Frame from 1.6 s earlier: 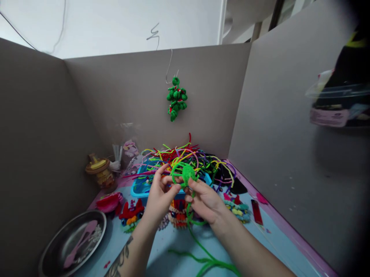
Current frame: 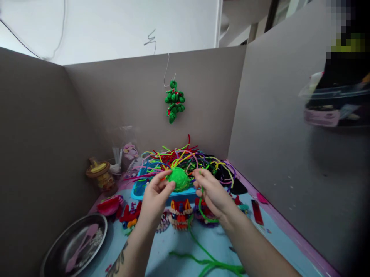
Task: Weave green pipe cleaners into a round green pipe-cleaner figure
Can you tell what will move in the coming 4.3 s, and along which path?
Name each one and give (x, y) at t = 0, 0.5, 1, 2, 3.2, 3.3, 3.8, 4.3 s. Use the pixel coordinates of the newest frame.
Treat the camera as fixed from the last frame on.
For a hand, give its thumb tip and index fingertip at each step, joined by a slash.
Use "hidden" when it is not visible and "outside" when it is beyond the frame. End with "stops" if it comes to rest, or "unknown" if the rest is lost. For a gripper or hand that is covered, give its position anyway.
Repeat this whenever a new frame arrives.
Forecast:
round green pipe-cleaner figure: (179, 179) (173, 174) (178, 178) stops
long green pipe cleaner: (201, 206) (208, 207) (246, 205) (246, 201) (247, 214) (239, 209) (232, 197) (237, 216)
left hand: (174, 182)/(171, 172) (168, 178)/(163, 175) (173, 182)/(171, 173) (177, 185)/(173, 178) (178, 185)/(173, 179) (179, 186)/(173, 180) (180, 187)/(174, 180) (177, 184)/(172, 179)
right hand: (194, 173)/(195, 173) (217, 173)/(216, 174) (193, 185)/(188, 189) (191, 185)/(186, 187) (191, 185)/(187, 189) (191, 185)/(187, 189) (190, 186)/(188, 191) (188, 184)/(185, 185)

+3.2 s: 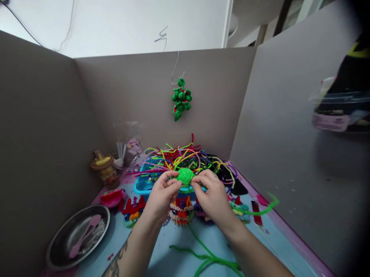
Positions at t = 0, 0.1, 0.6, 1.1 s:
long green pipe cleaner: (250, 212) (242, 207) (235, 195) (240, 214)

